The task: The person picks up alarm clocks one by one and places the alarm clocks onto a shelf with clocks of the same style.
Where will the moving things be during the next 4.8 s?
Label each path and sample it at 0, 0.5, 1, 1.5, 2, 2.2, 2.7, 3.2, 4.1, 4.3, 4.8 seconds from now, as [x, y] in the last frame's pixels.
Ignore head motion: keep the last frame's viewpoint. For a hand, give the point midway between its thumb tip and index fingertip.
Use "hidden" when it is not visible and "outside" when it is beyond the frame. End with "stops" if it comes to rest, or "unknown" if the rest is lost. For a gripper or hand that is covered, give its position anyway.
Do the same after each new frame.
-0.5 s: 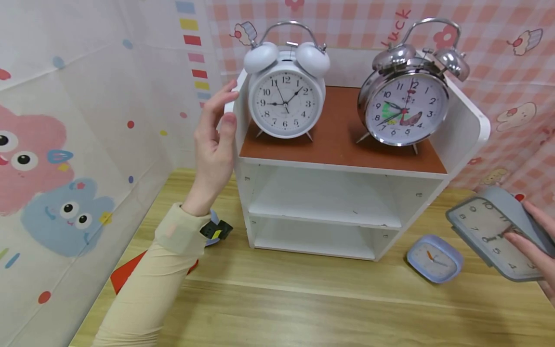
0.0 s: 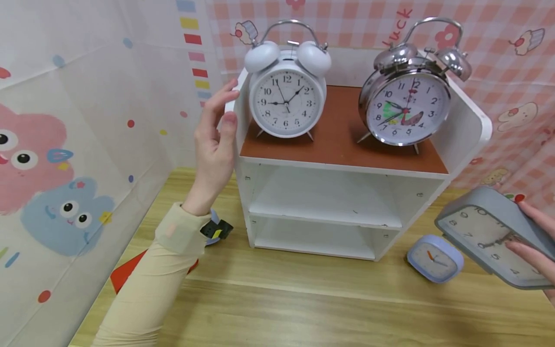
grey rectangular alarm clock: [497, 238] [475, 240] [446, 242] [404, 233] [372, 222] [358, 215] [332, 206] [312, 197] [303, 195] [304, 194] [307, 193]

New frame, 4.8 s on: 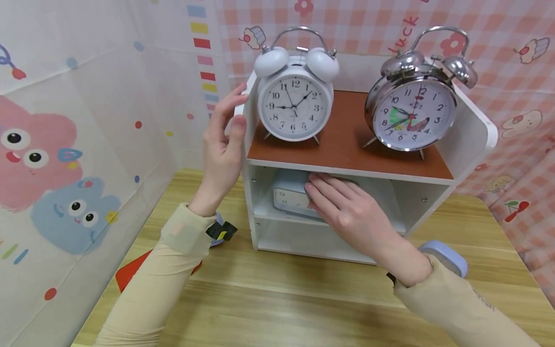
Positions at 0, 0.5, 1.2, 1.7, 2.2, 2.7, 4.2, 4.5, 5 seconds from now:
grey rectangular alarm clock: [312, 196] [315, 195] [315, 195] [312, 194] [305, 193] [298, 192] [293, 191] stops
right hand: [304, 192] [309, 195] [310, 195] [306, 191] [300, 189] [297, 187] [291, 187] [292, 187] [289, 200]

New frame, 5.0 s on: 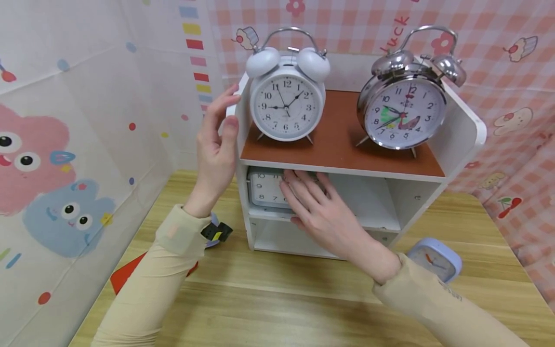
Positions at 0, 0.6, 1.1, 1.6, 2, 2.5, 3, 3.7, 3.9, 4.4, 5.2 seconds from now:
left hand: [240, 110] [240, 109] [241, 108] [240, 108] [236, 107] [225, 124] [204, 157] [183, 193] [181, 203] [179, 228] [181, 246]
right hand: [284, 199] [287, 213] [307, 203] [336, 189] [369, 174] [417, 152] [458, 134] [455, 129] [457, 127] stops

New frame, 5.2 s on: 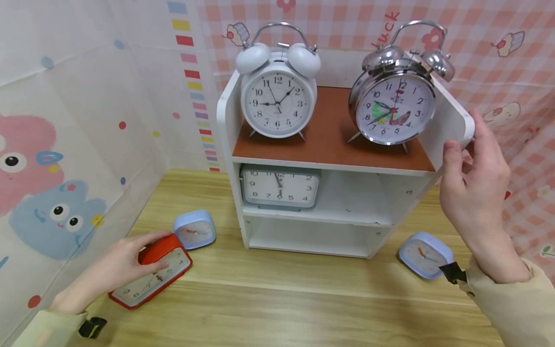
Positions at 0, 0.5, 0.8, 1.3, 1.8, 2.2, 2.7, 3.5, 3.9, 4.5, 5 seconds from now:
red rectangular alarm clock: [149, 272] [149, 272] [150, 271] [156, 270] [171, 267] [191, 268] [219, 267] [262, 266] [290, 263] [332, 252] [362, 238]
left hand: [175, 245] [172, 248] [173, 248] [178, 248] [192, 248] [212, 251] [238, 252] [279, 257] [304, 256] [341, 248] [370, 236]

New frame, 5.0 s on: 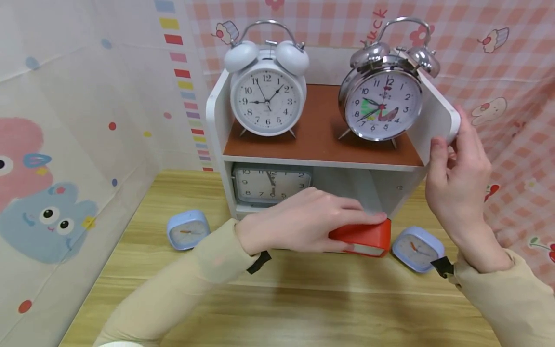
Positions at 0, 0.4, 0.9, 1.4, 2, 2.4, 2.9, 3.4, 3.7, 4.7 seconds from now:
red rectangular alarm clock: [352, 233] [369, 219] [369, 207] [364, 203] [361, 199] [359, 196] stops
left hand: [361, 232] [380, 221] [382, 209] [379, 206] [376, 203] [376, 198] [376, 191] [373, 186] [367, 183] [362, 186]

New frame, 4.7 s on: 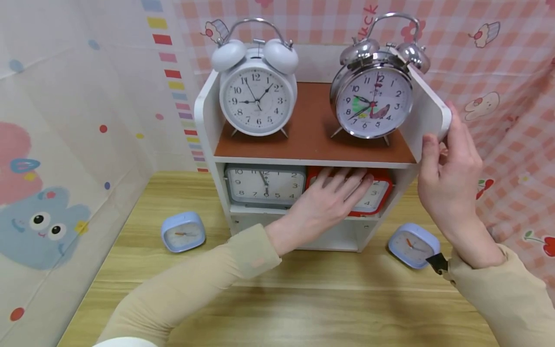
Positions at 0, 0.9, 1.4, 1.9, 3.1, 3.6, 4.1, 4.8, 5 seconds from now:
left hand: [356, 184] [356, 182] [356, 182] [356, 183] [326, 224] [287, 222] [247, 220] [203, 211] [199, 209]

